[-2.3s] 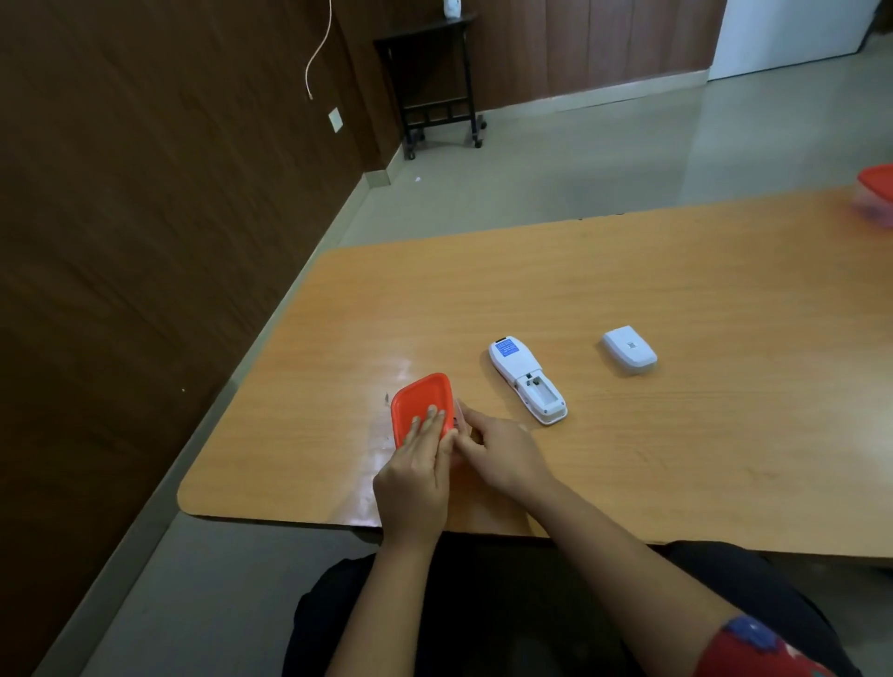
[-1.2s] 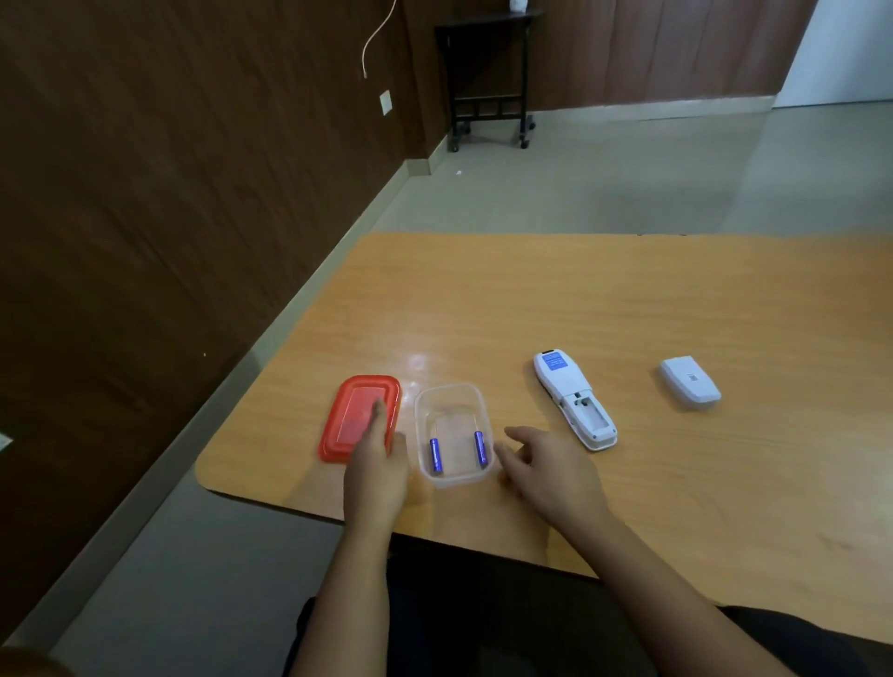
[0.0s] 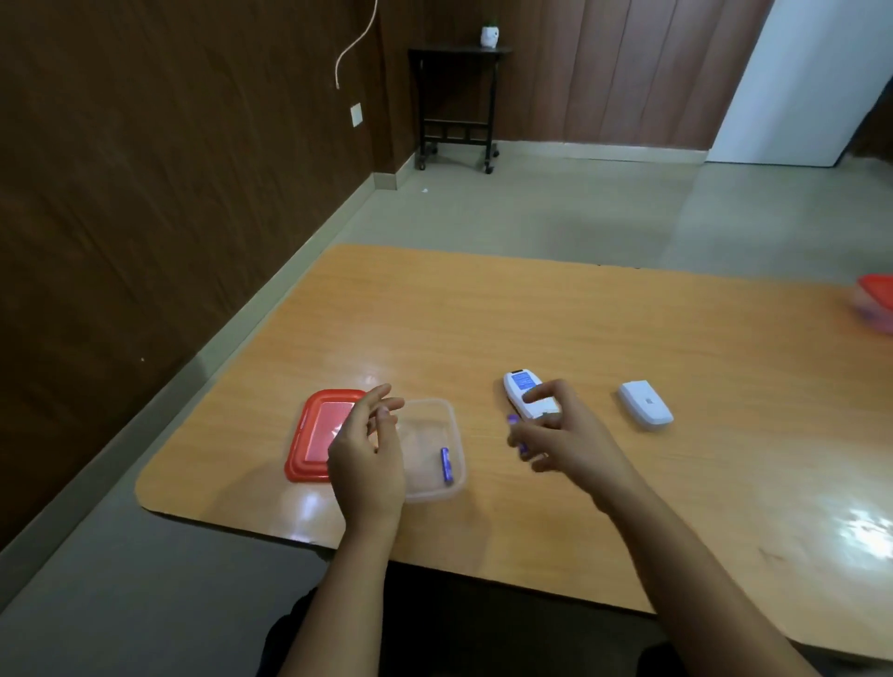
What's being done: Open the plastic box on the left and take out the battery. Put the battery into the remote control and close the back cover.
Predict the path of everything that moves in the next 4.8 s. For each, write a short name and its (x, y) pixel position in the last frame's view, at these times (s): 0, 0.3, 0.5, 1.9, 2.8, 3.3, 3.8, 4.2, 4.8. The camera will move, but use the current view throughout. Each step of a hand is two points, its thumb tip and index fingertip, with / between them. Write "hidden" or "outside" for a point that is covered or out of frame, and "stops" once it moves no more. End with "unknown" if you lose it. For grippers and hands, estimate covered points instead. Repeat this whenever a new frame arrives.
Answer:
blue battery: (518, 434) (593, 441) hidden (600, 400) (628, 403) (550, 419) (530, 426) (406, 384) (393, 394)
white remote control: (534, 402) (534, 402) (540, 411) (517, 378) (533, 383) (536, 388) (520, 390) (398, 355) (387, 371)
left hand: (379, 409)/(389, 385) (445, 391)/(457, 371) (482, 399)/(490, 376) (510, 379)/(533, 372) (527, 384)/(547, 376) (528, 389)/(546, 380) (509, 389)/(528, 384) (387, 354)/(417, 345) (377, 367)/(402, 361)
right hand: (517, 433)/(517, 412) (559, 434)/(579, 427) (542, 440)/(560, 445) (594, 389)/(584, 396) (645, 408)/(611, 394) (553, 422)/(555, 415) (571, 442)/(528, 395) (551, 422)/(523, 410) (443, 461)/(430, 451)

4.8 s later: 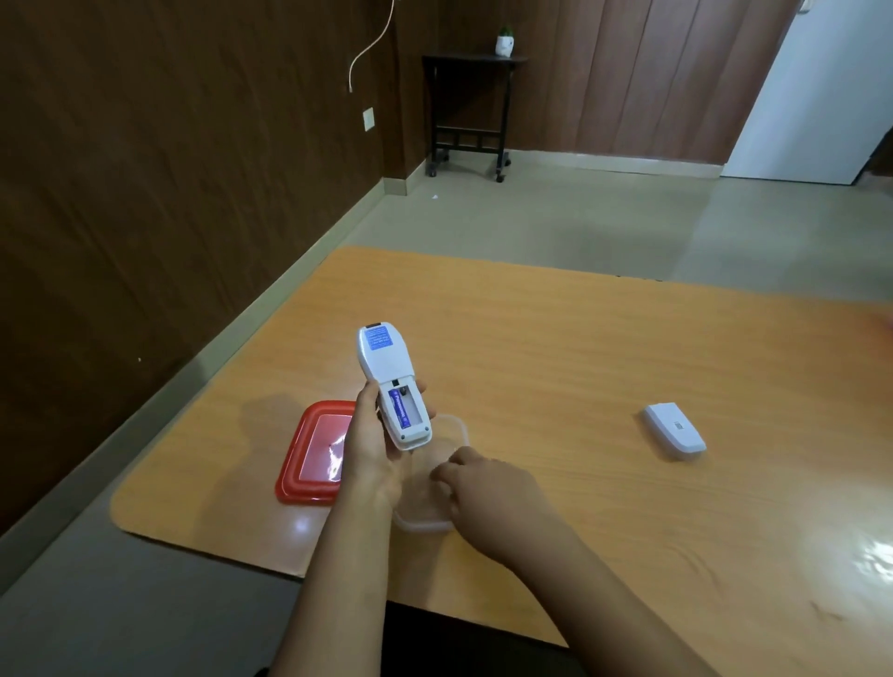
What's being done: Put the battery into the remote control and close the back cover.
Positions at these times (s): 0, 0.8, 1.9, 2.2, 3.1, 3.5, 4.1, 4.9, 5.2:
blue battery: (399, 409) (400, 404) (515, 420) (534, 427) (525, 428) (522, 428) (528, 433) (533, 450) (537, 453)
blue battery: (467, 478) (479, 461) (598, 426) (610, 417) (568, 415) (542, 438) (544, 430) (545, 450) (547, 453)
white remote control: (393, 384) (388, 379) (510, 381) (531, 388) (520, 392) (516, 393) (527, 405) (530, 414) (532, 418)
left hand: (383, 379)/(410, 373) (371, 376)/(395, 366) (497, 378)/(527, 372) (516, 385)/(547, 377) (508, 389)/(535, 388) (504, 392)/(531, 385) (513, 396)/(546, 403) (528, 418)/(542, 399) (527, 413)/(544, 408)
right hand: (453, 488)/(438, 474) (465, 470)/(456, 445) (583, 436)/(613, 381) (595, 418)/(610, 406) (580, 430)/(571, 412) (542, 455)/(539, 433) (544, 448)/(550, 438) (665, 416)/(684, 403) (632, 459)/(664, 424)

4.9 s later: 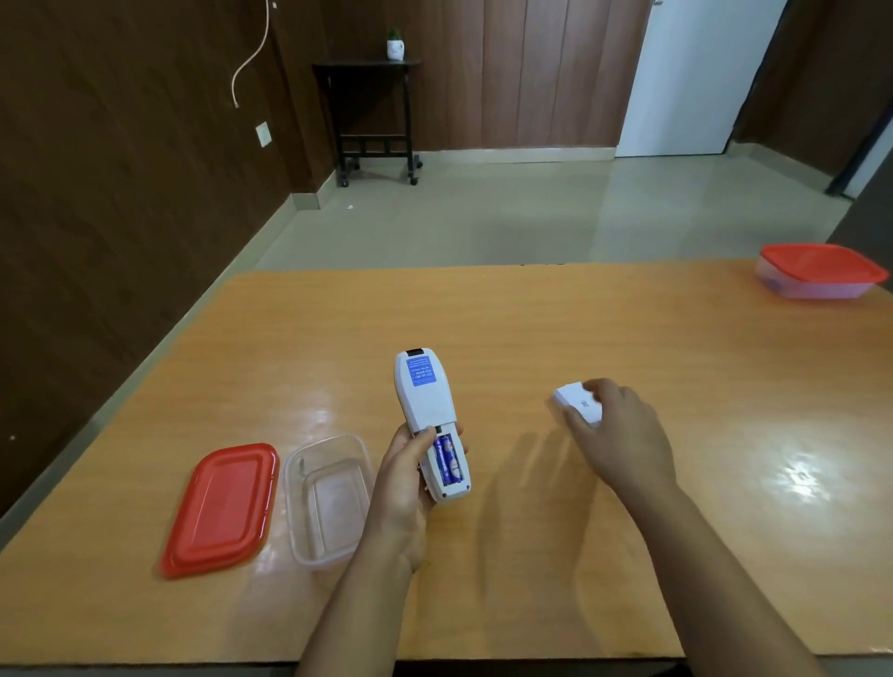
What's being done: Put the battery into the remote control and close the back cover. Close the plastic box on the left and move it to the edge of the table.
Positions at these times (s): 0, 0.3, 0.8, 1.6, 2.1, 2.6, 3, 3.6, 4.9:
small red plastic lid: (223, 508) (223, 508) (223, 508) (223, 508) (223, 508) (223, 508) (223, 508) (223, 508) (217, 455)
white remote control: (433, 424) (436, 428) (423, 423) (434, 410) (430, 411) (430, 410) (436, 413) (487, 432) (474, 457)
white battery cover: (580, 405) (571, 414) (544, 417) (459, 441) (452, 445) (452, 445) (460, 446) hidden hidden
left hand: (431, 429)/(443, 406) (428, 423)/(448, 414) (413, 420)/(437, 411) (424, 421)/(447, 403) (444, 426)/(444, 401) (437, 415)/(447, 402) (430, 413)/(451, 413) (437, 417)/(450, 405) (157, 464)/(187, 449)
right hand: (564, 399)/(582, 382) (545, 445)/(570, 405) (533, 422)/(544, 400) (448, 475)/(449, 425) (463, 453)/(468, 431) (457, 458)/(467, 457) (456, 455)/(468, 432) (482, 475)/(493, 414) (402, 492)/(390, 462)

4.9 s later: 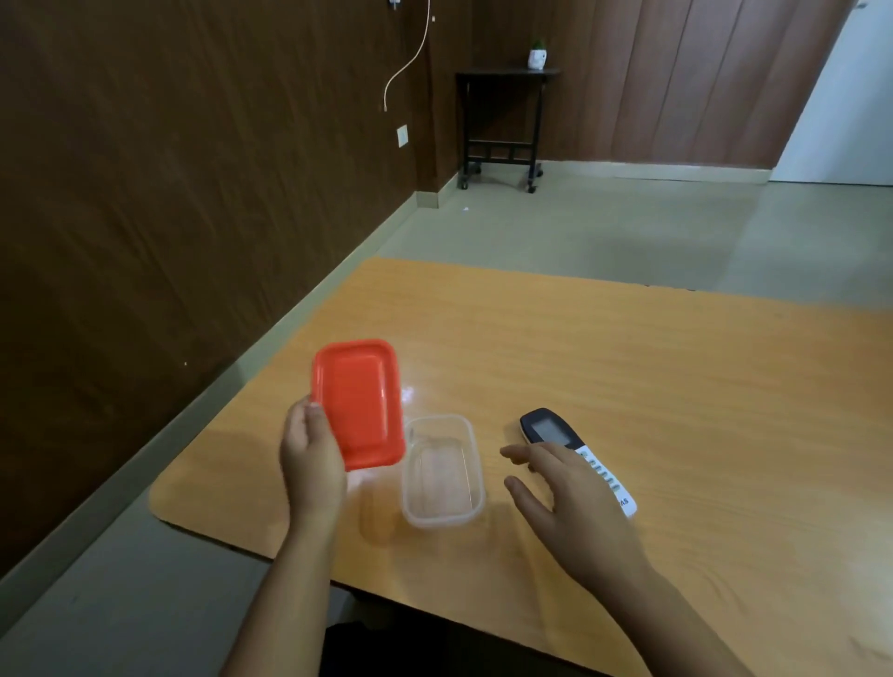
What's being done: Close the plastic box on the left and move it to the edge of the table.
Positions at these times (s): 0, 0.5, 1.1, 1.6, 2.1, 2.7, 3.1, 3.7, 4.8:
small red plastic lid: (359, 405) (444, 463) (480, 461) (469, 466) (497, 481) (419, 417) (286, 429) (254, 424) (240, 422)
small clear plastic box: (442, 470) (442, 486) (479, 486) hidden hidden (425, 439) (298, 447) (266, 442) (252, 438)
left hand: (312, 402)/(331, 396) (410, 449)/(415, 468) (449, 460)/(449, 453) (421, 401)/(465, 450) (462, 410)/(481, 467) (434, 464)/(415, 390) (312, 469)/(280, 410) (276, 450)/(249, 410) (262, 449)/(245, 409)
right hand: (506, 478)/(497, 448) (477, 489)/(477, 454) (508, 484)/(505, 439) (499, 442)/(494, 431) (534, 431)/(514, 485) (483, 469)/(469, 479) (474, 495)/(463, 486) (468, 505)/(459, 489) (474, 509)/(462, 500)

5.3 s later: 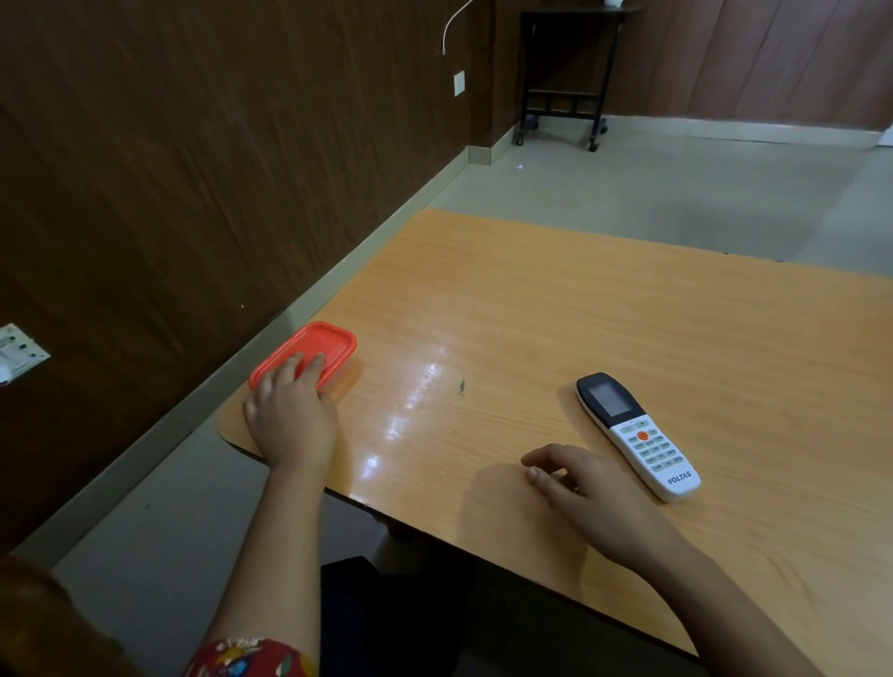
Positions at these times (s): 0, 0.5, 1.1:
white remote control: (638, 434) (638, 434) (725, 391)
left hand: (321, 392)/(312, 352) (430, 381)/(416, 338) (613, 433)/(606, 401)
right hand: (528, 469)/(515, 458) (593, 427)/(586, 412) (694, 394)/(737, 395)

